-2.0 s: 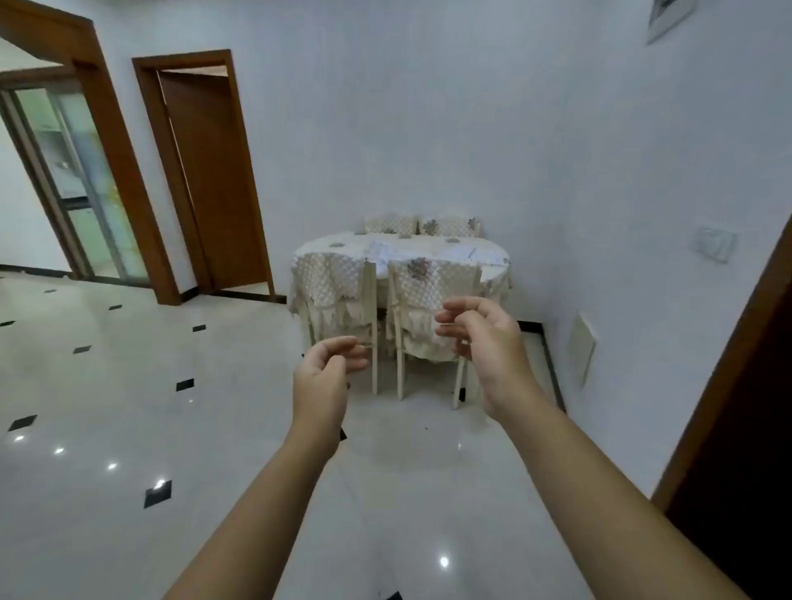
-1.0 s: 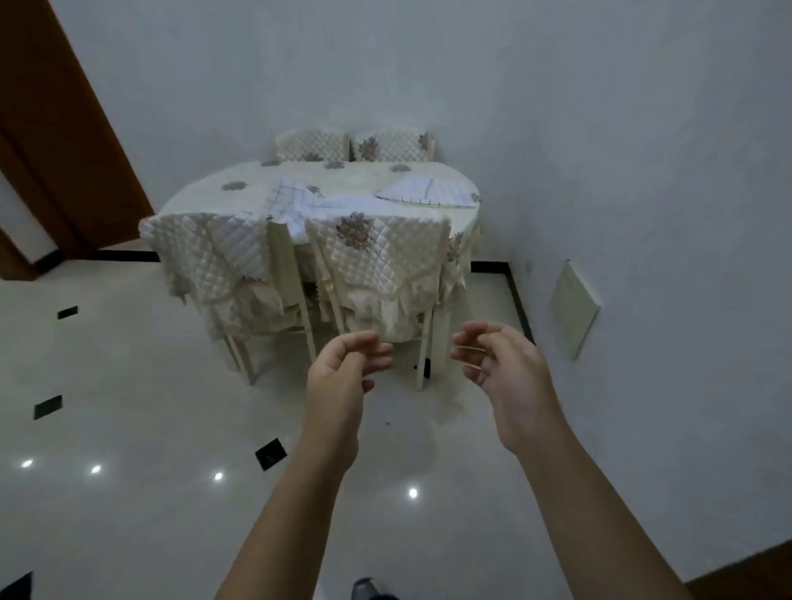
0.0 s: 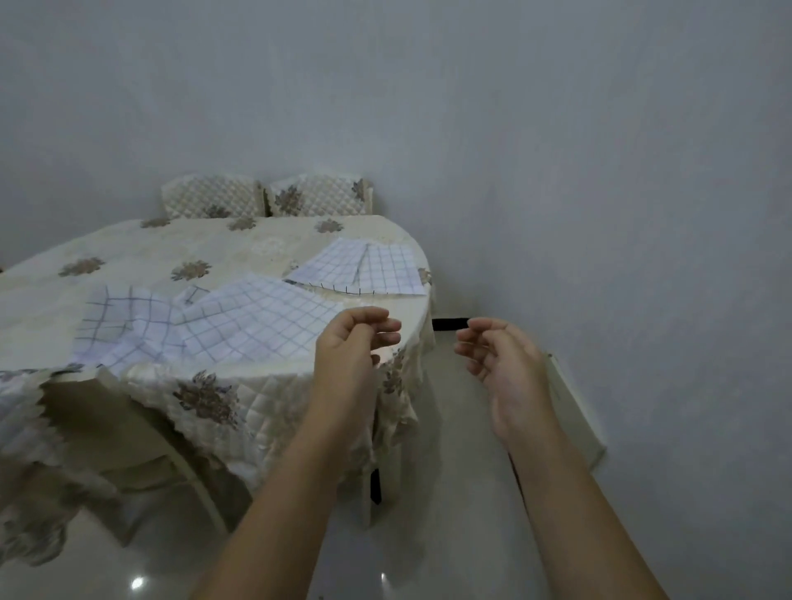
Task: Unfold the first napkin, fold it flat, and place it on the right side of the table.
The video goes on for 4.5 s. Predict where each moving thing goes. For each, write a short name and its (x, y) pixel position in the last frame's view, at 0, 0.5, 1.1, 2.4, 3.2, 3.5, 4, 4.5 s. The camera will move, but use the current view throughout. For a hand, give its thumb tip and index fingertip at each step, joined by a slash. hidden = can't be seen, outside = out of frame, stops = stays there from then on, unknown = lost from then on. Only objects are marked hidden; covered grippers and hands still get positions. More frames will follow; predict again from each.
white napkin with black grid: (360, 267) (360, 267) (360, 267) (368, 263) (371, 258) (383, 249) (403, 252) (388, 263)
left hand: (369, 331)/(392, 313) (429, 277)/(444, 264) (395, 239)/(402, 231) (431, 288)/(412, 288) (406, 271)/(406, 275) (409, 261)/(414, 258) (416, 267)/(420, 268) (359, 270)/(365, 270)
right hand: (480, 339)/(468, 323) (512, 277)/(506, 265) (461, 218)/(455, 211) (408, 269)/(401, 272) (407, 262)/(401, 266) (411, 246)/(416, 245) (428, 242)/(427, 245) (380, 240)/(385, 240)

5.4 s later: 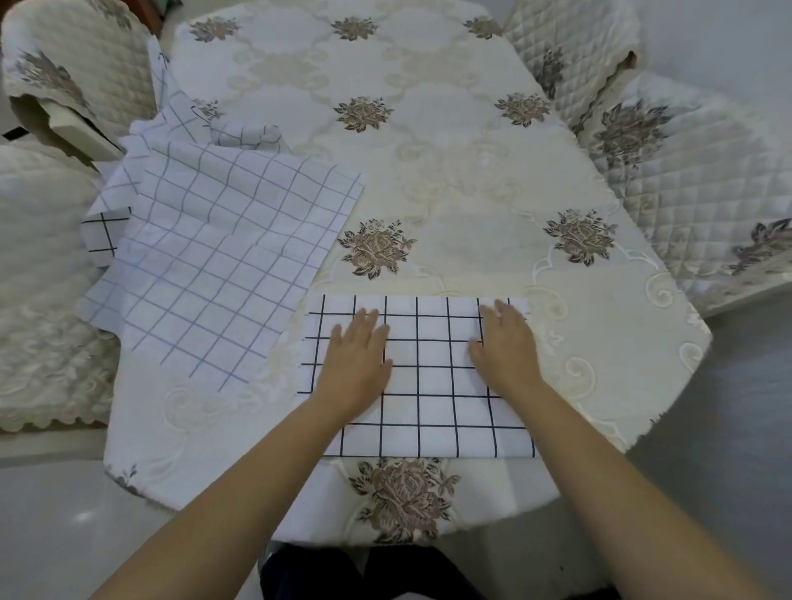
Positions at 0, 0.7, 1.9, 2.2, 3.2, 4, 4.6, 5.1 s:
left hand: (386, 350)/(380, 314) (390, 406)/(379, 383) (418, 425)/(411, 372) (367, 412)/(355, 366) (358, 350)/(353, 322) (368, 317)/(362, 290) (401, 379)/(394, 346) (353, 399)/(347, 377)
right hand: (481, 345)/(491, 316) (405, 417)/(417, 380) (419, 421)/(419, 387) (459, 427)/(472, 379) (475, 362)/(486, 334) (464, 318)/(475, 291) (411, 376)/(413, 345) (475, 378)/(498, 344)

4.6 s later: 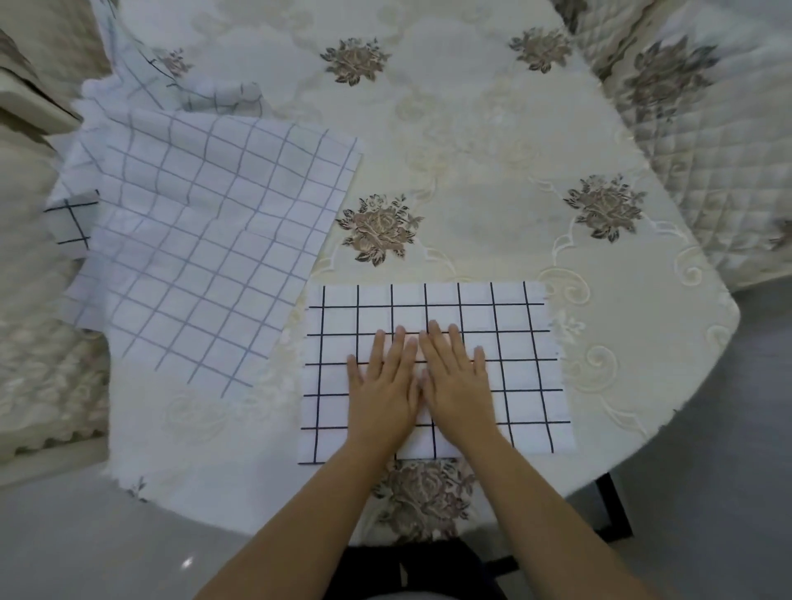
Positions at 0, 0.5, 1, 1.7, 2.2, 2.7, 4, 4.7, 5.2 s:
white napkin with black grid: (432, 369) (432, 369) (432, 369) (432, 369) (429, 373) (424, 352) (561, 235) (557, 241) (555, 241)
left hand: (414, 375)/(405, 338) (365, 400)/(356, 373) (355, 430)/(339, 379) (427, 470)/(442, 429) (422, 484)/(433, 436) (441, 389)/(435, 407) (525, 214)/(532, 211) (508, 280)/(511, 289) (503, 279)/(509, 285)
right hand: (425, 371)/(425, 336) (495, 377)/(517, 335) (531, 415)/(537, 373) (482, 460)/(481, 410) (473, 468)/(471, 410) (489, 389)/(486, 388) (613, 233)/(609, 207) (628, 253)/(627, 222) (631, 256)/(621, 226)

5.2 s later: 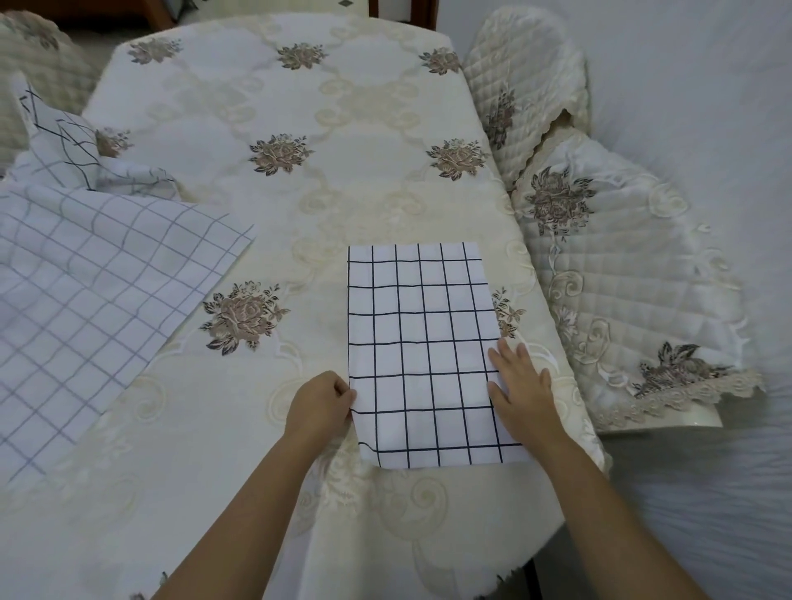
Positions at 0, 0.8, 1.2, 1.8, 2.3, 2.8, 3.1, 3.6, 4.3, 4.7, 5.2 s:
white napkin with black grid: (427, 349) (420, 338) stops
left hand: (350, 387)/(347, 396) (340, 364)/(340, 374) (337, 369)/(336, 382) (335, 375)/(337, 380) (358, 402)/(360, 390) (348, 381)/(332, 352) (375, 337)/(377, 304) (346, 292)/(334, 265) (340, 263)/(332, 234) (333, 299)/(329, 291) (345, 303)/(337, 311)
right hand: (493, 379)/(491, 344) (419, 414)/(427, 351) (400, 450)/(397, 388) (432, 440)/(432, 397) (396, 404)/(390, 380) (455, 360)/(462, 333) (398, 334)/(401, 314) (447, 281)/(451, 263) (436, 251)/(442, 234) (490, 283)/(489, 261) (492, 343)/(503, 310)

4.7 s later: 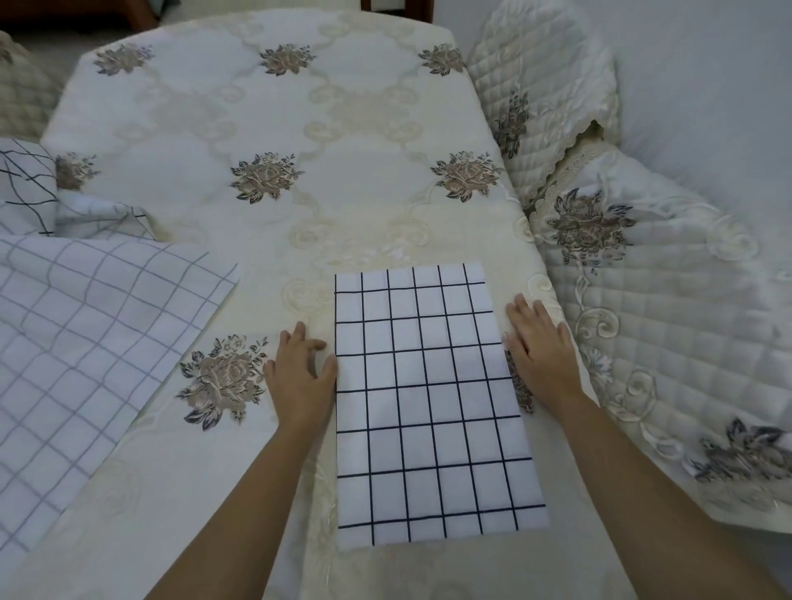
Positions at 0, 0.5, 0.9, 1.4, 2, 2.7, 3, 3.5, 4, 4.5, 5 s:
left hand: (330, 354)/(325, 344) (344, 358)/(335, 366) (337, 363)/(336, 377) (332, 375)/(322, 378) (369, 462)/(354, 422) (390, 413)/(380, 384) (367, 375)/(347, 333) (379, 315)/(367, 282) (314, 330)/(301, 298) (332, 471)/(301, 421) (273, 528)/(271, 478)
right hand: (511, 330)/(508, 299) (518, 411)/(527, 361) (517, 408)/(520, 367) (518, 410)/(522, 364) (445, 459)/(445, 423) (406, 414)/(408, 387) (470, 360)/(474, 334) (398, 328)/(400, 306) (475, 308)/(476, 282) (516, 436)/(520, 389) (443, 487)/(448, 451)

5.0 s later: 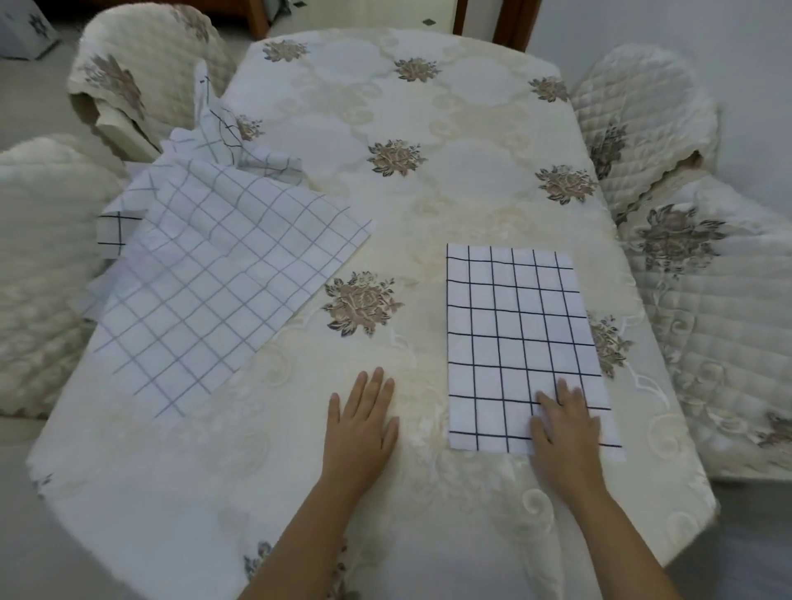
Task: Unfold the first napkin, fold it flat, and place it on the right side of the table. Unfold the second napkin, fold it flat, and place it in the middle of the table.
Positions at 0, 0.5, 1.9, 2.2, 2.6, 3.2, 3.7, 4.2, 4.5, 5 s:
white napkin with black grid: (220, 275) (220, 275) (244, 329) (286, 356) (353, 380) (352, 400) (357, 396) (360, 407) (357, 405) (292, 344)
left hand: (395, 418)/(391, 384) (220, 431)/(226, 398) (112, 396)/(124, 362) (87, 375)/(71, 340) (184, 376)/(176, 349) (212, 347)/(199, 355) (190, 374)/(179, 392) (206, 382)/(197, 373) (205, 382)/(199, 386) (118, 379)/(113, 380)
right hand: (537, 415)/(539, 393) (305, 410)/(308, 374) (227, 410)/(229, 434) (327, 409)/(309, 429) (407, 431)/(422, 433) (396, 491)/(396, 512) (334, 450)/(357, 420) (240, 482)/(250, 436) (277, 469)/(269, 427) (310, 394)/(297, 386)

